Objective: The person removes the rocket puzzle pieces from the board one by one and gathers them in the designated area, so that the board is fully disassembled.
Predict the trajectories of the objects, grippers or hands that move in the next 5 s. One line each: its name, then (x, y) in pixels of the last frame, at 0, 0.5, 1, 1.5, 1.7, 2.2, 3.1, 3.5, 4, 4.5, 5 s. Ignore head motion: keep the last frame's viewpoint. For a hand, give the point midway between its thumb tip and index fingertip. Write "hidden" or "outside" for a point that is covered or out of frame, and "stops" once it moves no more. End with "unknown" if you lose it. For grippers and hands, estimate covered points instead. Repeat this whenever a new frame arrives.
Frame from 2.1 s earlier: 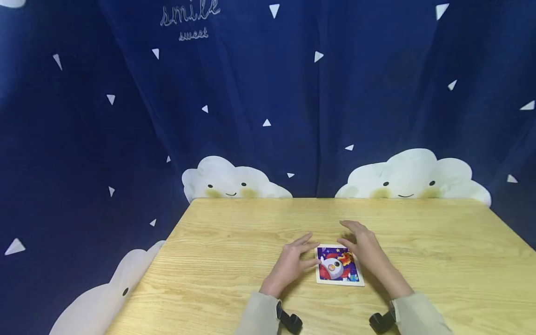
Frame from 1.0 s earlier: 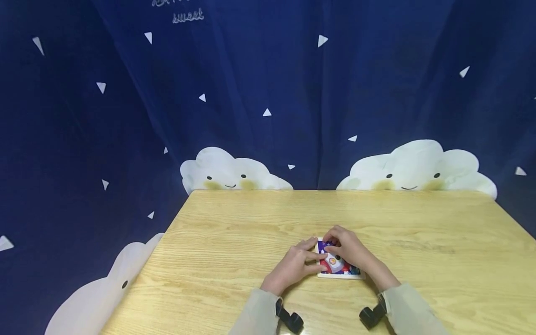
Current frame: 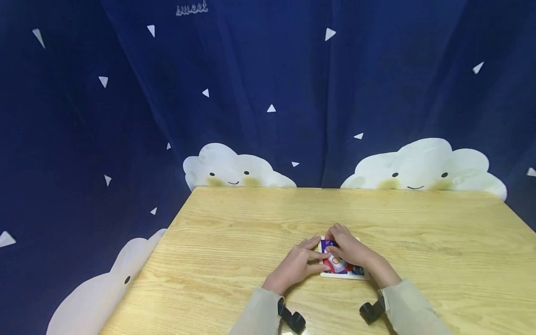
purple corner puzzle piece: (327, 244) (327, 243) (327, 243) (327, 243) (327, 243) (328, 243) (328, 242) (331, 241) (340, 241) (351, 241) (362, 243)
right hand: (328, 243) (328, 243) (329, 242) (328, 244) (328, 243) (330, 242) (332, 238) (335, 237) (343, 238) (354, 238) (365, 238)

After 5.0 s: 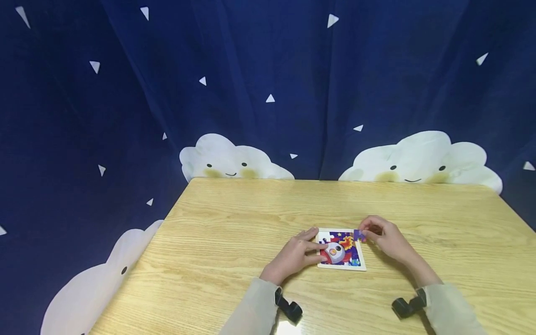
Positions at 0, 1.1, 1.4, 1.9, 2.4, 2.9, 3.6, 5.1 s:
purple corner puzzle piece: (359, 235) (387, 240) stops
right hand: (363, 231) (389, 234) (389, 234) (387, 234) (385, 233) (384, 233) (376, 231) (337, 235)

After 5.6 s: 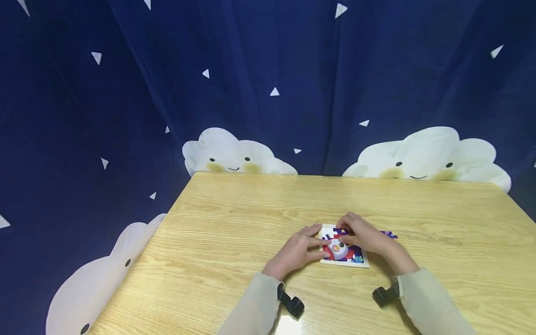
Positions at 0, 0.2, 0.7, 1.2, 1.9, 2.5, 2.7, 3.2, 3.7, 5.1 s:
purple and red puzzle piece: (339, 232) (340, 232) (341, 231) (341, 231) (342, 230) (348, 230) (351, 231) (365, 232) (382, 234) (408, 237)
right hand: (339, 233) (339, 232) (340, 232) (340, 232) (343, 227) (351, 228) (355, 228) (369, 228) (384, 228) (411, 232)

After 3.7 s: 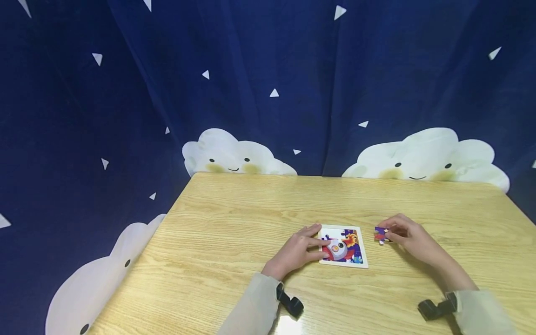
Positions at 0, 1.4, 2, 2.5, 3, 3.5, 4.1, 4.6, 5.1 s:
purple and red puzzle piece: (381, 234) (407, 237) stops
right hand: (383, 228) (410, 232) (409, 231) (410, 229) (396, 230) (371, 231) (353, 234) stops

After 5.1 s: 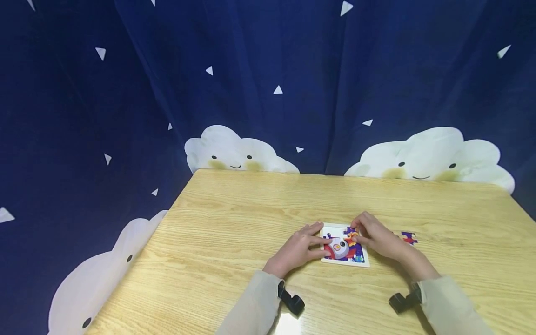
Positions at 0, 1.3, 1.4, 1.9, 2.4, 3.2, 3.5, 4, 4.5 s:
purple and orange puzzle piece: (352, 233) (352, 234) (352, 234) (352, 234) (352, 234) (364, 231) (376, 232) (397, 234) (415, 235)
left hand: (333, 248) (335, 248) (337, 248) (353, 256) stops
right hand: (354, 232) (356, 232) (356, 232) (357, 233) (357, 230) (369, 227) (379, 228) (400, 230) (420, 231)

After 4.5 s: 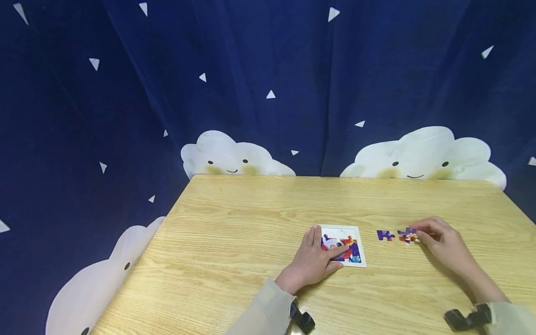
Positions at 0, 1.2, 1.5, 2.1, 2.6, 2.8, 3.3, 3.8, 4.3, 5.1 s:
purple and orange puzzle piece: (410, 234) (426, 237) stops
right hand: (414, 229) (432, 231) (431, 230) (430, 230) (430, 229) (428, 230) (414, 231) (390, 231) (359, 231) (331, 238)

